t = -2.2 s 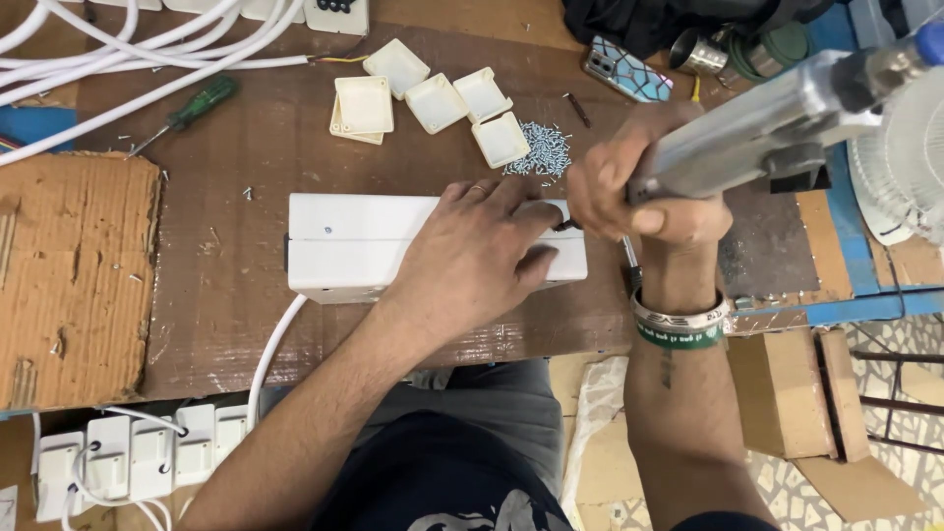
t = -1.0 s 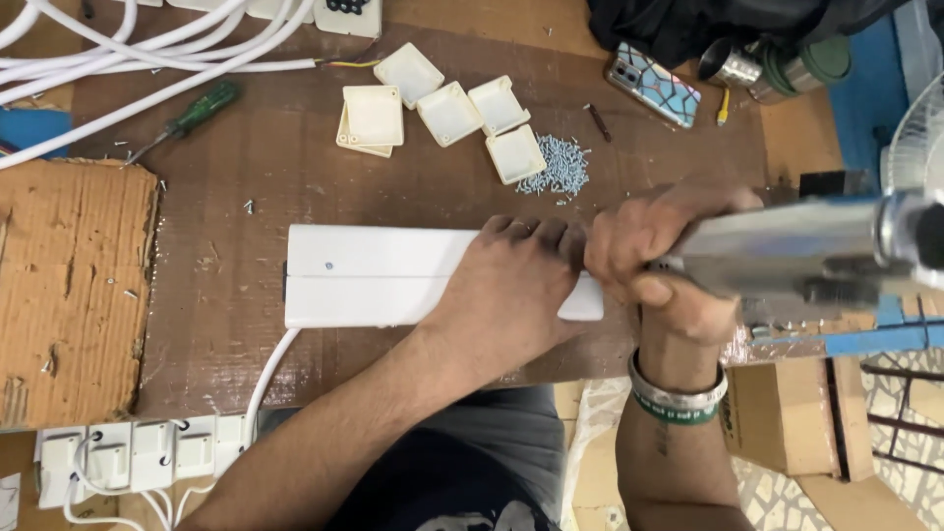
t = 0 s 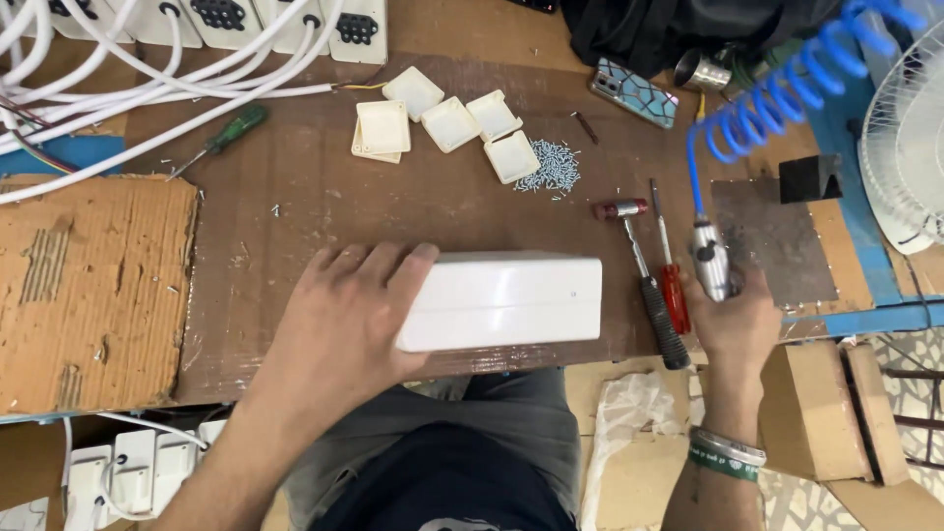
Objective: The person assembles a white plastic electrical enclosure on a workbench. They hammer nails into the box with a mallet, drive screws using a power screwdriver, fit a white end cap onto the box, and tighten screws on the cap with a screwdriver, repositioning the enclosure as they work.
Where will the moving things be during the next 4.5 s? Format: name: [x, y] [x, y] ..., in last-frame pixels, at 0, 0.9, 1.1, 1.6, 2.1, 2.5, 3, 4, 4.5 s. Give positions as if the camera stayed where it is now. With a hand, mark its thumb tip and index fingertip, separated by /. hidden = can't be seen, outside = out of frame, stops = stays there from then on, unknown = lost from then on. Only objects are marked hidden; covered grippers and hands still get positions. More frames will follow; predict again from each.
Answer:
white enclosure box with cable: [460, 302] [451, 345] [453, 345] [445, 301] [431, 249] [431, 256] [433, 257] [543, 318] [578, 324]
left hand: [425, 337]/[419, 244] [296, 354]/[312, 328] [302, 350]/[318, 323] [362, 332]/[282, 227] [363, 322]/[305, 198] [362, 326]/[301, 209] [358, 302]/[305, 178] [492, 477]/[484, 401] [562, 503]/[579, 468]
right hand: [686, 279]/[731, 271] [586, 305]/[546, 316] [577, 306]/[557, 317] [545, 332]/[558, 240] [512, 297]/[545, 198] [512, 306]/[552, 211] [509, 304]/[540, 214] [578, 238]/[574, 231] [569, 357]/[619, 252]

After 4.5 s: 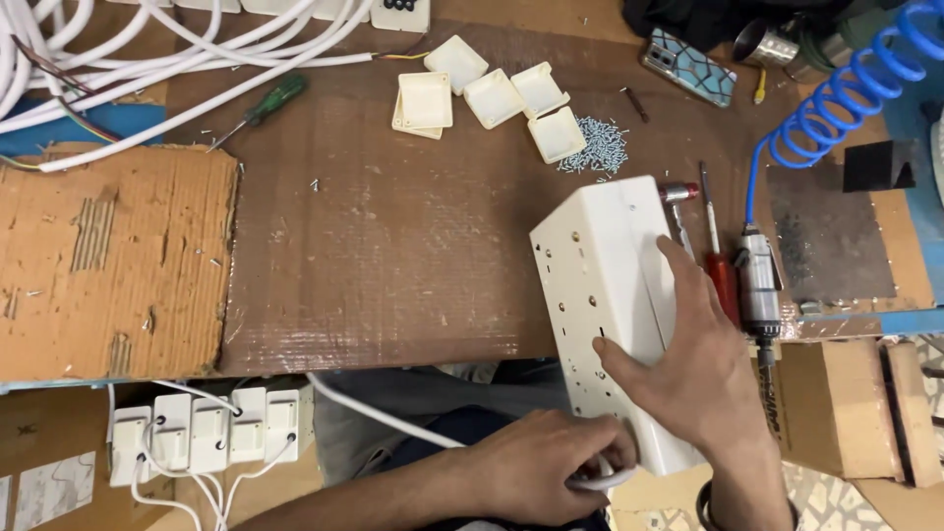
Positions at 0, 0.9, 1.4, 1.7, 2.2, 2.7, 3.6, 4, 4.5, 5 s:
white enclosure box with cable: [619, 317] [450, 169] [411, 203] [407, 201] [393, 257] [401, 287] [412, 205] stops
left hand: [596, 497]/[614, 463] [364, 126]/[345, 79] [295, 128]/[313, 117] [302, 118]/[321, 114] [275, 216]/[291, 187] [275, 293]/[273, 305] [409, 231]/[348, 143] [557, 285]/[572, 180] [531, 284]/[564, 181] [540, 274]/[574, 181]
right hand: [609, 350]/[669, 242] [529, 247]/[578, 131] [545, 282]/[568, 171] [570, 261]/[567, 232] [572, 276]/[511, 323] [538, 293]/[514, 280] [507, 295]/[538, 222] [512, 298]/[544, 211] [551, 280]/[562, 231] [550, 266]/[555, 235]

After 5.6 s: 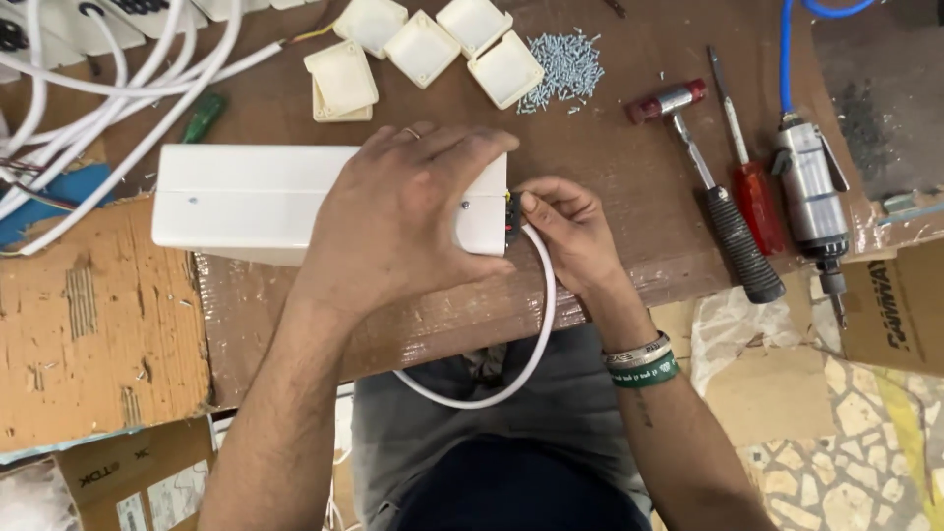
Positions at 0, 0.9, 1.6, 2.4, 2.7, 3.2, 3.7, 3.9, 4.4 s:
white enclosure box with cable: [329, 202] [339, 201] [330, 218] [330, 219] [330, 219] [330, 219] [330, 219] [330, 219] [325, 231]
cream square end cap: [506, 71] [506, 71] [502, 60] [612, 96] [549, 96] [545, 122] [520, 211] [515, 225] [512, 230]
left hand: [495, 266]/[503, 138] [467, 156]/[453, 129] [465, 159]/[430, 140] [521, 149]/[507, 83] [517, 117]/[526, 63] [529, 138]/[547, 88] [516, 140]/[536, 105] [485, 127]/[529, 105] [543, 282]/[533, 187]
right hand: [528, 205]/[521, 190] [518, 243]/[524, 189] [506, 99]/[507, 90] [629, 146]/[634, 121] [541, 152]/[550, 126] [545, 164]/[542, 66] [492, 276]/[512, 170] [499, 278]/[508, 166] [507, 277]/[520, 182]

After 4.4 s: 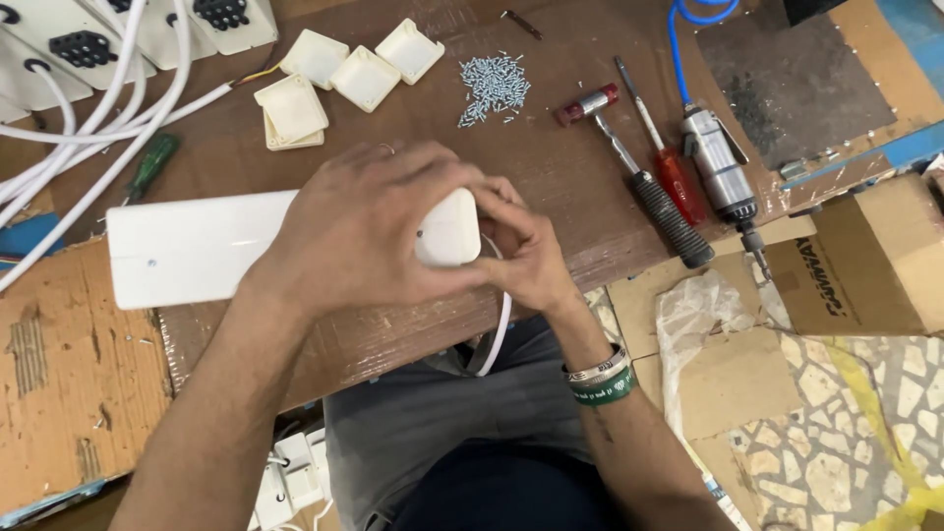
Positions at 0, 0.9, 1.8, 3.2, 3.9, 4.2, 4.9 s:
white enclosure box with cable: [283, 243] [240, 239] [232, 234] stops
cream square end cap: [456, 229] [419, 248] [411, 241] [519, 232] stops
red-handled screwdriver: [659, 149] [659, 149] [659, 149] [659, 149] [660, 161] [659, 155] [638, 273]
small silver screw: hidden hidden hidden [563, 236] [541, 240] [531, 232] [493, 194]
left hand: [489, 272]/[468, 186] [427, 296]/[407, 210] [414, 283]/[421, 195] [564, 254]/[566, 235] [537, 241]/[538, 230] [534, 236]/[533, 224] [490, 201]/[499, 203]
right hand: [460, 278]/[460, 190] [431, 300]/[431, 222] [508, 145]/[503, 132] [563, 239]/[566, 219] [652, 197]/[676, 184] [669, 197]/[686, 172] [666, 314]/[644, 296]

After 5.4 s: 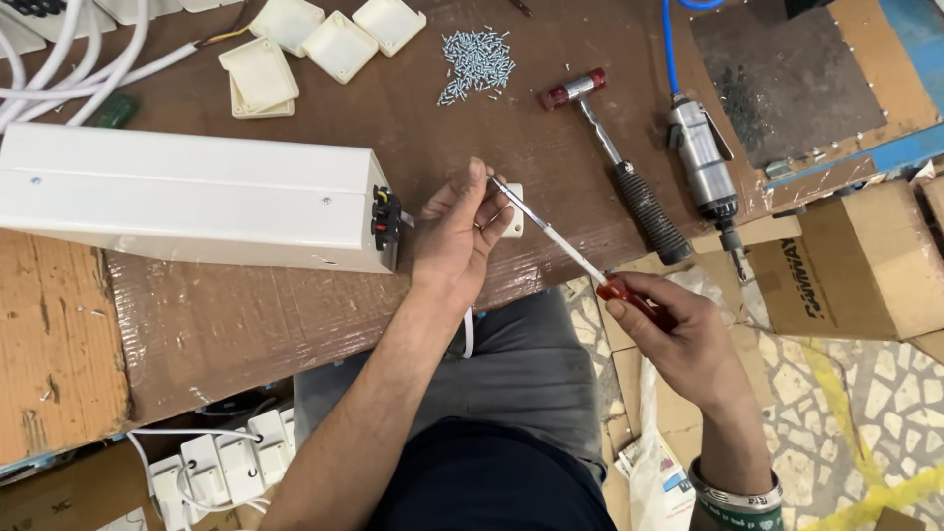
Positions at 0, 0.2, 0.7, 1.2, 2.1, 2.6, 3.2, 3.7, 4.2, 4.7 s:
cream square end cap: [504, 209] [504, 209] [504, 209] [503, 212] [522, 238] [538, 255] [549, 275] stops
red-handled screwdriver: [593, 273] [595, 268] [598, 282] [629, 248] [601, 247] [588, 243] [590, 234] [592, 235] [583, 239] [574, 240]
small silver screw: [487, 173] [487, 174] [504, 183] [557, 108] [534, 104] [520, 99] [524, 87] [526, 90] [511, 98] [500, 91]
left hand: [474, 171]/[487, 178] [475, 167]/[486, 179] [495, 173]/[504, 182] [526, 226]/[516, 175] [538, 272]/[518, 213] [543, 292]/[516, 231] [552, 318]/[526, 248] [554, 315]/[542, 238] [573, 336]/[539, 212] [565, 319]/[533, 226]
right hand: [609, 306]/[609, 280] [606, 312]/[615, 276] [617, 316]/[612, 300] [666, 273]/[630, 295] [632, 267]/[608, 309] [616, 260]/[598, 301] [602, 266]/[587, 276] [595, 283]/[595, 278] [579, 290]/[587, 278] [540, 339]/[561, 270]

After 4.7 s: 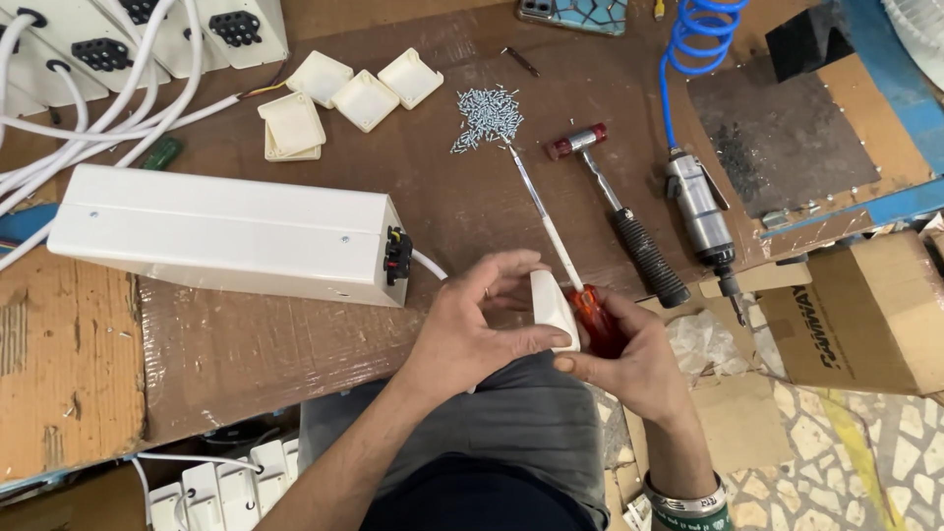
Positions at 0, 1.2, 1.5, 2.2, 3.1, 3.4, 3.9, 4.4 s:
cream square end cap: [553, 310] [446, 239] [452, 245] [417, 276] [494, 260] [498, 259] [534, 307] [525, 310]
red-handled screwdriver: [572, 274] [658, 298] [639, 294] [636, 291] [626, 316] [623, 319] [594, 264] [588, 265]
small silver screw: [506, 140] [514, 216] [490, 222] [511, 175] [512, 209] [517, 194] [571, 91] [577, 67]
left hand: [562, 348]/[534, 261] [424, 288]/[440, 145] [430, 290]/[446, 153] [356, 244]/[429, 210] [497, 218]/[507, 205] [495, 219]/[496, 175] [512, 279]/[518, 232] [498, 361]/[510, 255]
right hand: [539, 368]/[561, 303] [694, 350]/[699, 301] [670, 339]/[673, 295] [662, 337]/[659, 297] [657, 350]/[636, 335] [667, 340]/[625, 350] [540, 378]/[569, 315] [530, 376]/[566, 316]

